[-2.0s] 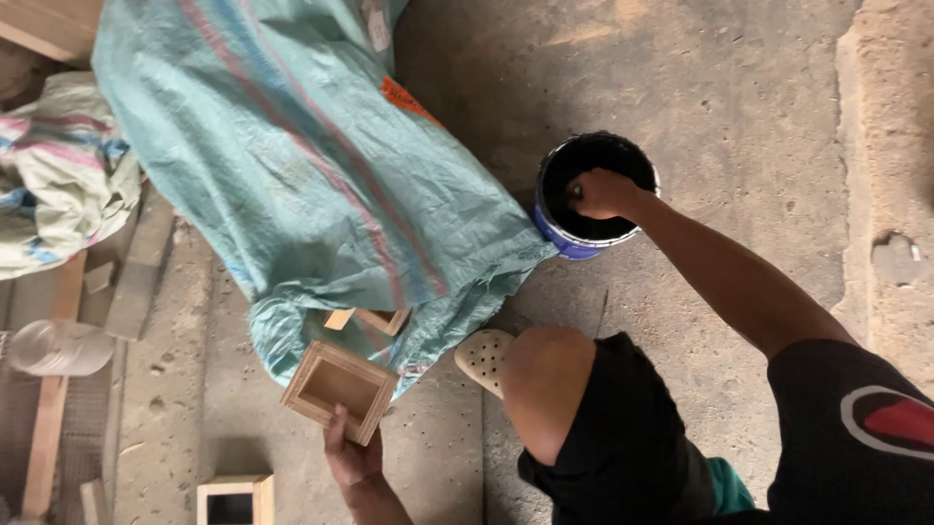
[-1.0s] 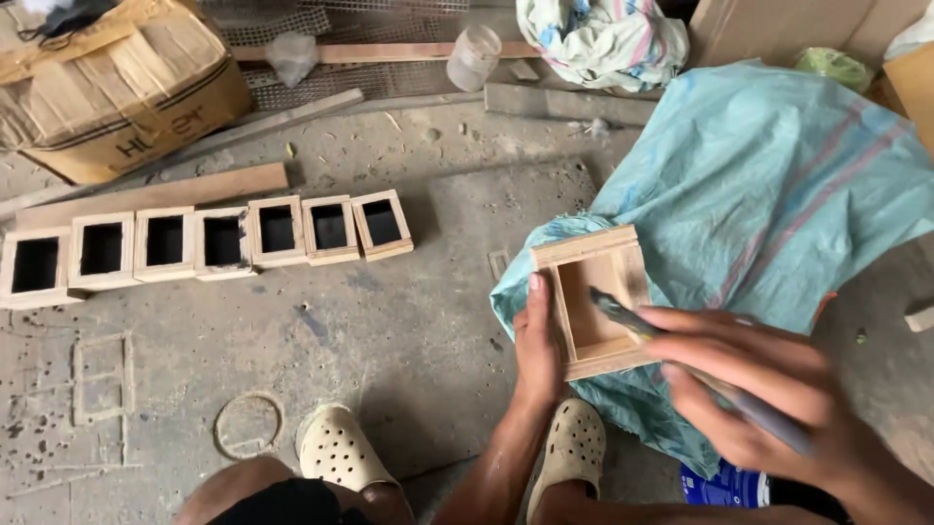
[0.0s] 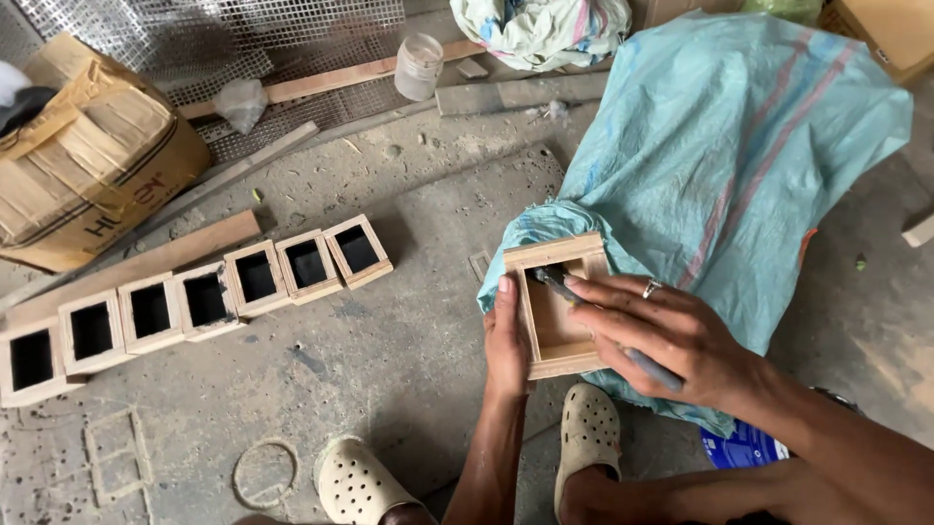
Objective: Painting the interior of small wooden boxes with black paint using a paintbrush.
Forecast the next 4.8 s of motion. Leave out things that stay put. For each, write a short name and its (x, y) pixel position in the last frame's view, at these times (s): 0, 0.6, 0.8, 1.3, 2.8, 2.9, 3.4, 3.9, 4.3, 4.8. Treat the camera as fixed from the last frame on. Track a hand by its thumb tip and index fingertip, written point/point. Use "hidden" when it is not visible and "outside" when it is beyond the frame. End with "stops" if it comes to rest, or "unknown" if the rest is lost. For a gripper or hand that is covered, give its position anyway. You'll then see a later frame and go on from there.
paintbrush with grey handle: (606, 324) (601, 323) (600, 326) (605, 359) (602, 331) (620, 352) (591, 305) (625, 259) (582, 302) (572, 305)
small plywood box: (562, 306) (539, 295) (562, 301) (558, 306) (561, 307) (570, 308) (570, 273) (527, 276) (529, 272) (535, 278)
left hand: (506, 250)/(521, 280) (489, 273)/(522, 299) (521, 270)/(545, 296) (511, 282)/(537, 299) (552, 274)/(543, 314) (558, 284)/(545, 318) (571, 293)/(553, 297) (505, 293)/(515, 297) (513, 280)/(522, 291) (520, 268)/(528, 299)
right hand: (603, 324)/(576, 315) (586, 335)/(565, 332) (593, 333)/(573, 333) (610, 369)/(582, 372) (641, 363)/(602, 336) (633, 357)/(600, 367) (582, 314)/(576, 313) (602, 262)/(601, 256) (570, 298)/(583, 302) (557, 302)/(558, 290)

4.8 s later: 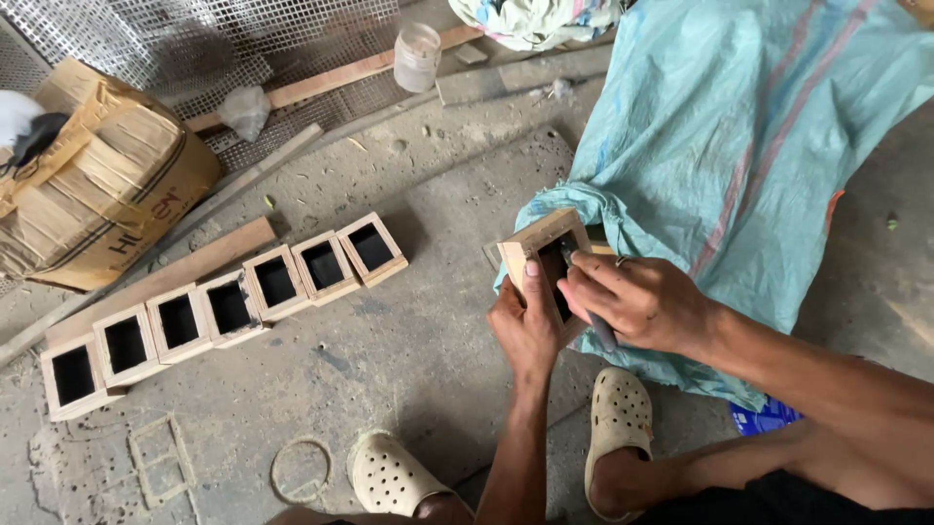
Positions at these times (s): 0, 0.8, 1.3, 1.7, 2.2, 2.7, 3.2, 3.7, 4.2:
paintbrush with grey handle: (590, 299) (587, 303) hidden hidden hidden hidden (603, 340) (591, 360) (648, 312)
small plywood box: (549, 273) (559, 275) (562, 251) (555, 273) (550, 269) (550, 267) (559, 253) (559, 266) (563, 306)
left hand: (533, 263)/(543, 294) (536, 252)/(545, 285) (547, 253)/(547, 279) (552, 262)/(540, 294) (553, 259)/(540, 292) (548, 259)/(535, 289) (537, 272)/(541, 284) (525, 288)/(533, 283) (490, 283)/(544, 259)
right hand: (573, 296)/(574, 284) (591, 305)/(575, 294) (576, 304)/(564, 293) (589, 300)/(574, 283) (573, 297)/(569, 285) (576, 303)/(569, 293) (583, 311)/(572, 299) (582, 340)/(582, 327) (628, 329)/(616, 306)

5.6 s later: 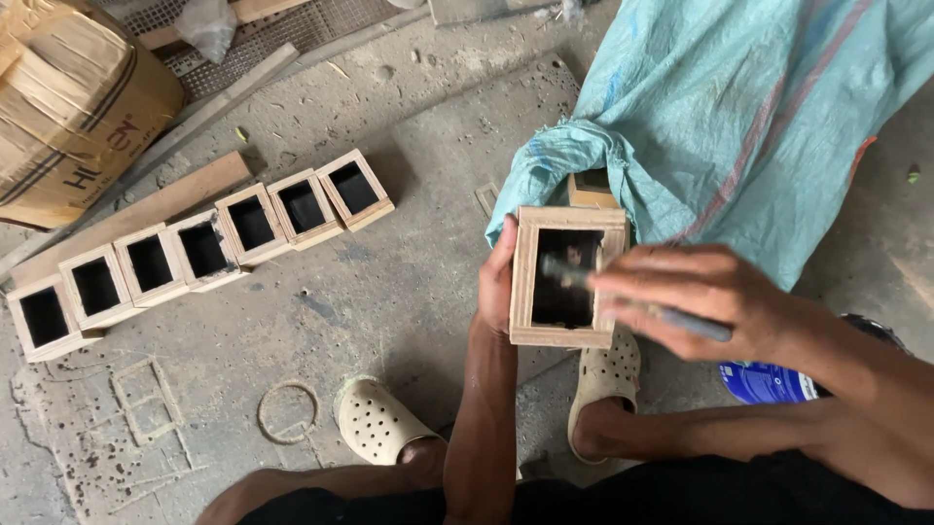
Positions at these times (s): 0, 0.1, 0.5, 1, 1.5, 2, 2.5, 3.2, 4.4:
paintbrush with grey handle: (635, 299) (626, 326) (646, 304) (645, 337) (673, 305) (673, 287) (645, 291) (660, 299) (607, 277)
small plywood box: (566, 277) (569, 279) (570, 275) (576, 276) (578, 268) (586, 264) (598, 279) (592, 279) (559, 273)
left hand: (504, 223)/(544, 209) (510, 229)/(546, 226) (514, 224)/(549, 217) (534, 228)/(554, 216) (524, 219)/(564, 220) (526, 219)/(581, 230) (547, 224)/(602, 238) (548, 226)/(586, 236) (513, 240)/(557, 194)
right hand: (618, 311)/(595, 287) (610, 346)/(582, 326) (635, 306)/(608, 285) (628, 342)/(602, 321) (655, 314)/(635, 293) (669, 282)/(653, 278) (637, 284)/(618, 285) (660, 299)/(637, 284) (591, 275)/(575, 270)

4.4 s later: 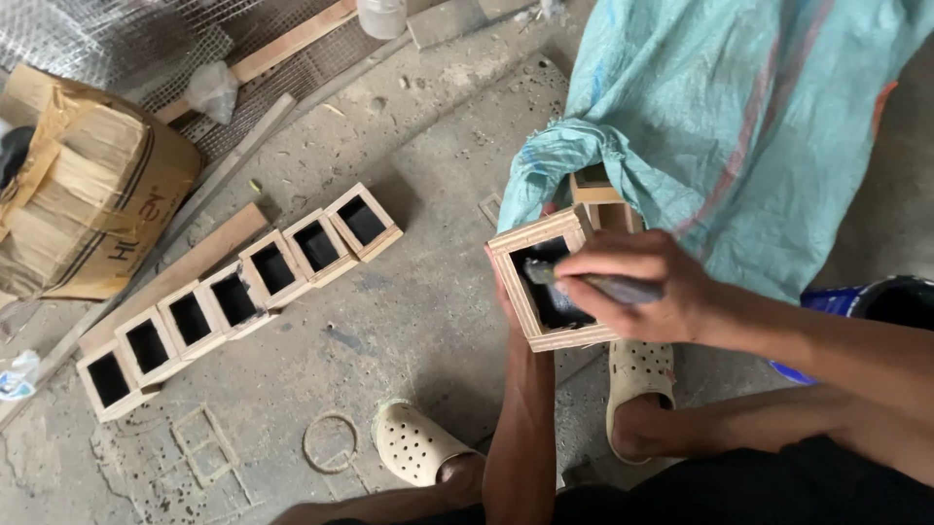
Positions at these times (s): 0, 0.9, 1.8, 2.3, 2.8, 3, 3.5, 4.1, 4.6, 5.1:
paintbrush with grey handle: (591, 281) (604, 330) (631, 303) (626, 332) (652, 367) (627, 361) (677, 302) (643, 282) (621, 280) (622, 308)
small plywood box: (555, 280) (527, 279) (510, 282) (510, 305) (520, 321) (519, 319) (545, 294) (533, 281) (518, 262) (533, 255)
left hand: (504, 254)/(542, 202) (476, 263)/(517, 207) (430, 319)/(479, 221) (430, 359)/(491, 284) (447, 394)/(534, 281) (452, 396)/(542, 289) (515, 391)/(520, 257) (541, 375)/(496, 262) (509, 336)/(453, 238) (509, 304)/(468, 221)
right hand: (576, 281)/(558, 279) (584, 341)/(556, 334) (595, 321)/(586, 301) (583, 353)/(579, 339) (620, 399)/(609, 387) (595, 379)/(578, 364) (633, 296)/(669, 315) (612, 279)/(617, 284) (601, 266)/(600, 278) (601, 299)/(582, 298)

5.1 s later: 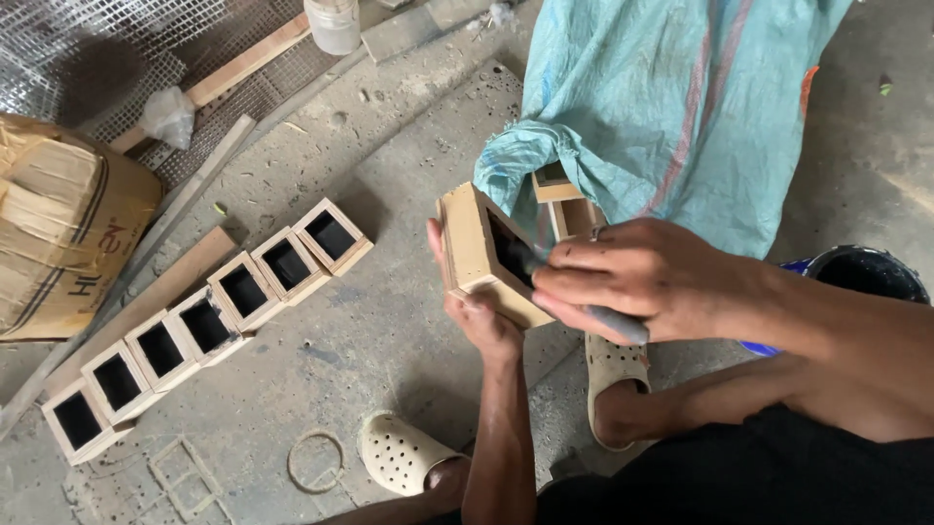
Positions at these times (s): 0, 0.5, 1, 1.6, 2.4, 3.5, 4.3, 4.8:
paintbrush with grey handle: (581, 299) (584, 282) (608, 291) (596, 289) (594, 295) (674, 199) (660, 182) (711, 198)
small plywood box: (493, 255) (496, 261) (501, 258) (508, 259) (517, 260) (461, 295) (365, 209) (365, 209)
left hand: (472, 305)/(427, 227) (458, 292)/(441, 212) (448, 277)/(446, 212) (445, 273)/(439, 219) (457, 277)/(448, 223) (412, 299)/(435, 279) (326, 276)/(313, 282) (427, 254)/(421, 238)
right hand: (560, 292)/(541, 292) (578, 294)/(550, 292) (616, 298)/(584, 300) (582, 285)/(559, 284) (564, 286)/(542, 276) (645, 192)/(640, 184) (627, 178)/(626, 166) (682, 192)/(675, 185)

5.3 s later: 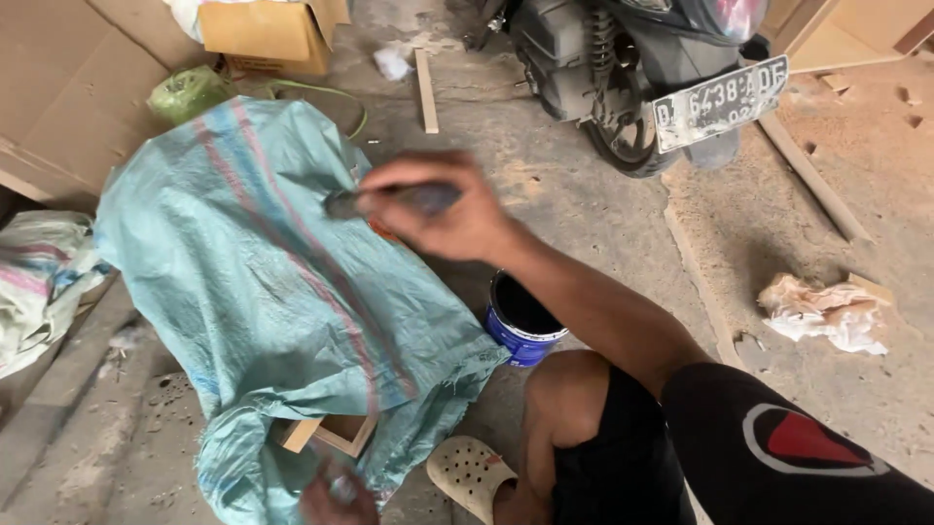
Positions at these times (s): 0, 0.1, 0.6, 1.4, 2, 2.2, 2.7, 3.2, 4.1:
paintbrush with grey handle: (394, 200) (480, 176) (614, 278) (528, 296) (608, 261) (594, 289) (500, 263) outside outside
small plywood box: (296, 432) (296, 432) (312, 428) (329, 446) outside outside outside outside outside
left hand: (364, 454)/(336, 441) (364, 442)/(322, 426) (352, 436)/(315, 416) (359, 455)/(314, 444) outside outside outside outside outside
right hand: (378, 208)/(371, 197) (457, 185)/(452, 174) (609, 281)/(607, 269) (527, 306)/(531, 305) (606, 256)/(606, 265) (605, 282)/(601, 288) (518, 251)/(517, 260) outside outside

